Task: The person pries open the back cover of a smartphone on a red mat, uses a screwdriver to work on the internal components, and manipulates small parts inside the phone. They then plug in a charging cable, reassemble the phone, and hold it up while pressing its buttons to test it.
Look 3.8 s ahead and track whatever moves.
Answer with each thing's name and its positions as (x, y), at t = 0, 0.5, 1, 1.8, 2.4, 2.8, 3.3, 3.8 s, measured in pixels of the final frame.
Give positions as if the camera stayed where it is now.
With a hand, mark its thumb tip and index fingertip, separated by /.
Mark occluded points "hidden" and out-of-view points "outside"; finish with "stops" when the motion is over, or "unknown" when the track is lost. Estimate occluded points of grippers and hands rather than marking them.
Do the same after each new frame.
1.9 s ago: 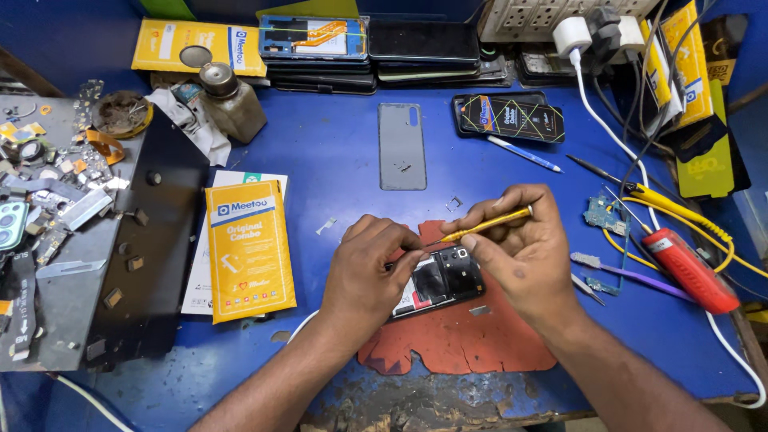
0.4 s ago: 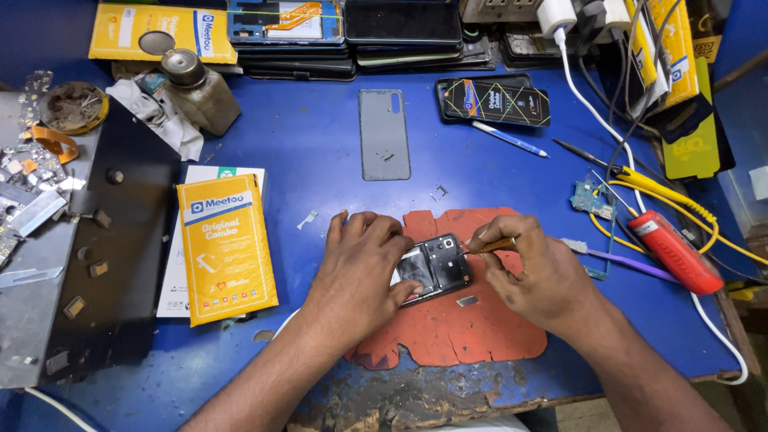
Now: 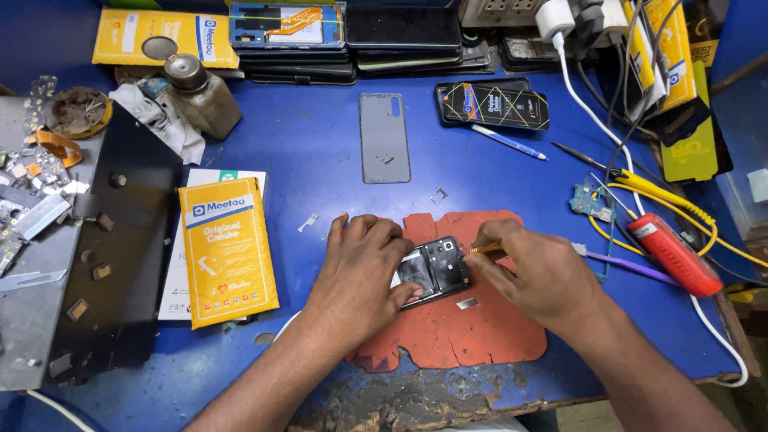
yellow precision screwdriver: (488, 248) (481, 244) (485, 241) (475, 159) (425, 131) (443, 130) (474, 210) (473, 215)
left hand: (417, 293)/(408, 247) (415, 293)/(405, 248) (417, 293)/(407, 249) (422, 287)/(410, 247) (409, 257)/(397, 231) (395, 235)/(390, 221) (420, 249)/(405, 230) (411, 247)/(406, 241)
right hand: (472, 262)/(484, 240) (467, 255)/(477, 235) (468, 252)/(477, 229) (456, 172)/(474, 139) (414, 141)/(424, 112) (430, 137)/(448, 107) (464, 220)/(489, 188) (461, 226)/(485, 197)

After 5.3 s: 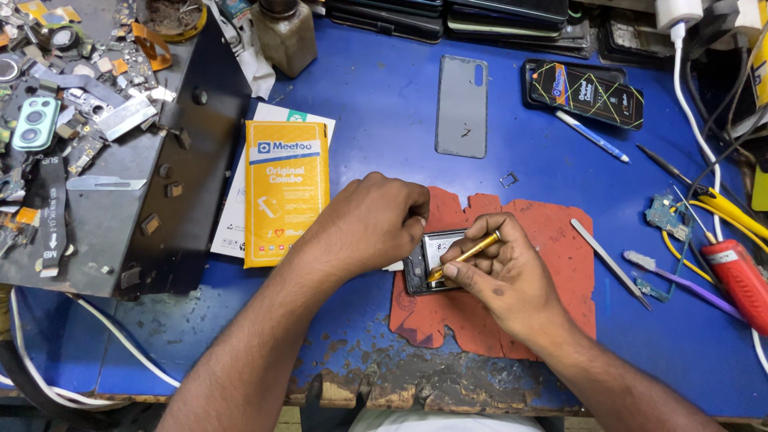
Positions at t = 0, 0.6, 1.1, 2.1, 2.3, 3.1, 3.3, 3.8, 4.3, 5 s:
yellow precision screwdriver: (468, 254) (470, 253) (471, 253) (438, 291) hidden hidden hidden hidden hidden (530, 226)
left hand: (413, 221)/(415, 221) (414, 222)/(416, 222) (413, 222)/(415, 222) (414, 223)/(412, 221) (411, 223)/(410, 218) (426, 194)/(414, 190) (427, 198)/(415, 190) (427, 198)/(423, 192) (428, 206)/(430, 198) (453, 230)/(442, 220)
right hand: (456, 266)/(469, 237) (458, 263)/(471, 235) (458, 263)/(473, 236) (435, 301)/(442, 284) (421, 328)/(409, 318) (409, 306)/(402, 296) (410, 304)/(406, 296) (403, 309)/(394, 301) (416, 295)/(397, 276) (502, 235)/(553, 211)

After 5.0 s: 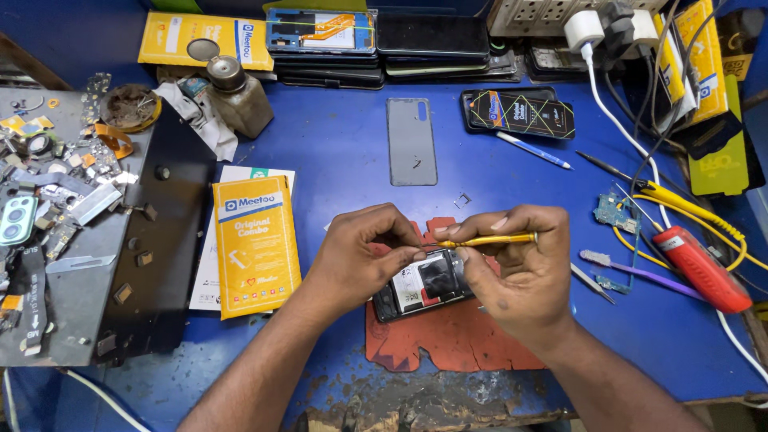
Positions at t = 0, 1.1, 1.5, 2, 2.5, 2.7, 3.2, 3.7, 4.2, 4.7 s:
yellow precision screwdriver: (486, 240) (484, 247) (482, 248) (468, 246) (478, 230) (458, 235) (423, 250) (420, 251) (398, 252) (395, 252)
left hand: (421, 253)/(410, 245) (421, 255)/(408, 246) (419, 256)/(408, 247) (414, 256)/(407, 244) (401, 229)/(404, 211) (344, 164)/(354, 165) (355, 166)/(361, 168) (353, 166)/(362, 168) (347, 170)/(354, 170) (347, 166)/(354, 167)
right hand: (464, 252)/(502, 223) (462, 256)/(499, 232) (461, 256)/(495, 233) (450, 251)/(478, 231) (459, 244)/(492, 208) (445, 251)/(466, 218) (412, 259)/(422, 235) (410, 260)/(418, 236) (390, 265)/(388, 244) (393, 270)/(385, 249)

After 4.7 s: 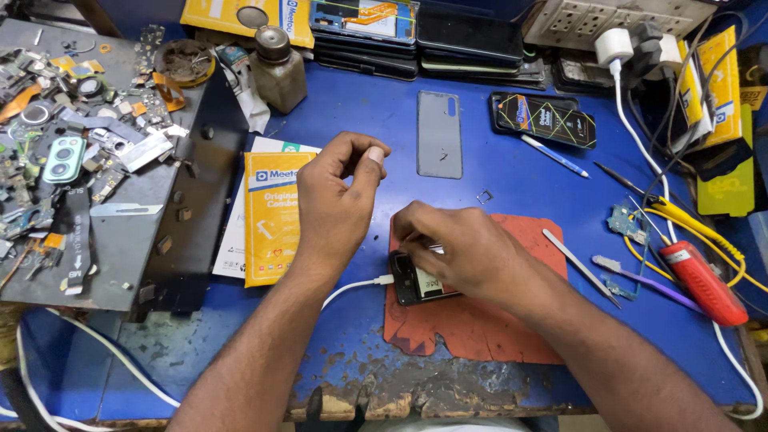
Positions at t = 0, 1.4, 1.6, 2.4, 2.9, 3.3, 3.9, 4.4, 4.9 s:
yellow precision screwdriver: (414, 240) (499, 137) (490, 139) (493, 192) (490, 200) (488, 202) (457, 244) (437, 270) (425, 282)
left hand: (378, 150)/(383, 151) (380, 160)/(385, 158) (381, 163)/(385, 161) (435, 224)/(436, 198) (435, 225)/(430, 217) (429, 223)/(428, 216) (407, 200)/(404, 196) stops
right hand: (410, 257)/(404, 236) (483, 142)/(502, 121) (481, 142)/(499, 122) (481, 201)/(508, 173) (478, 210)/(504, 184) (479, 212)/(504, 188) (448, 255)/(465, 230) (433, 287)/(437, 255) (418, 298)/(415, 277)

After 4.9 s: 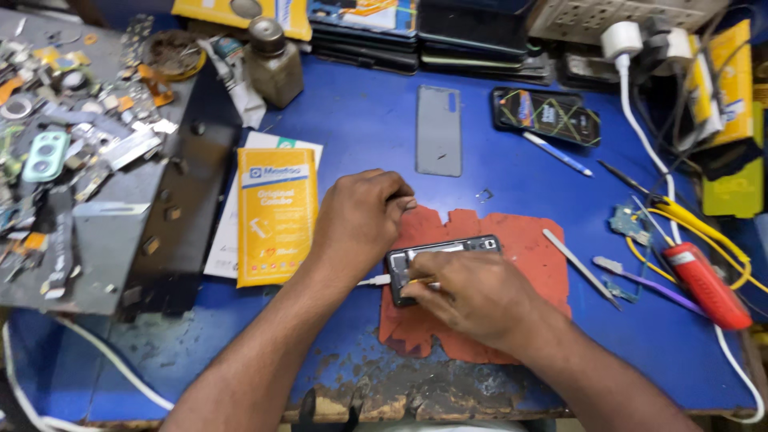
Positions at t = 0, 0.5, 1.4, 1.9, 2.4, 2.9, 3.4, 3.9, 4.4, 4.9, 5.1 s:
yellow precision screwdriver: (422, 282) (412, 283) (505, 210) (490, 221) (492, 221) (439, 262) (430, 266) stops
left hand: (410, 198)/(405, 196) (406, 203)/(400, 198) (428, 224)/(415, 217) (430, 229)/(419, 222) (432, 228)/(423, 218) (410, 180)/(393, 189) (407, 166)/(379, 196) stops
right hand: (415, 298)/(412, 277) (401, 293)/(398, 270) (482, 217)/(524, 189) (467, 230)/(503, 205) (473, 229)/(509, 206) (429, 275)/(442, 246) (421, 280)/(430, 250) stops

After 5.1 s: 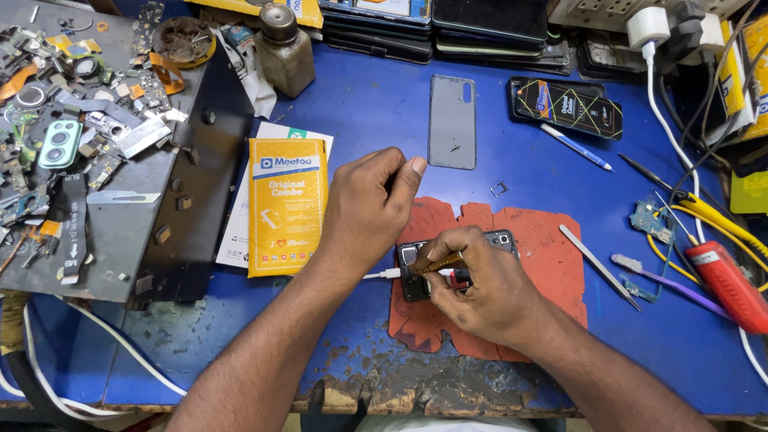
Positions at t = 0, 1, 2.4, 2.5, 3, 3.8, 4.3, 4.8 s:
yellow precision screwdriver: (439, 263) (408, 280) (507, 206) (508, 208) (497, 219) (499, 213) (452, 284) (435, 298)
left hand: (420, 160)/(396, 188) (411, 177)/(414, 168) (437, 214)/(424, 206) (444, 222)/(427, 213) (443, 225)/(423, 215) (453, 241)/(435, 215) (406, 158)/(411, 156) (406, 160)/(412, 160)
right hand: (429, 276)/(438, 247) (405, 287)/(399, 264) (479, 218)/(515, 187) (484, 216)/(521, 188) (476, 225)/(510, 200) (480, 225)/(516, 193) (446, 295)/(451, 267) (434, 306)/(436, 289)

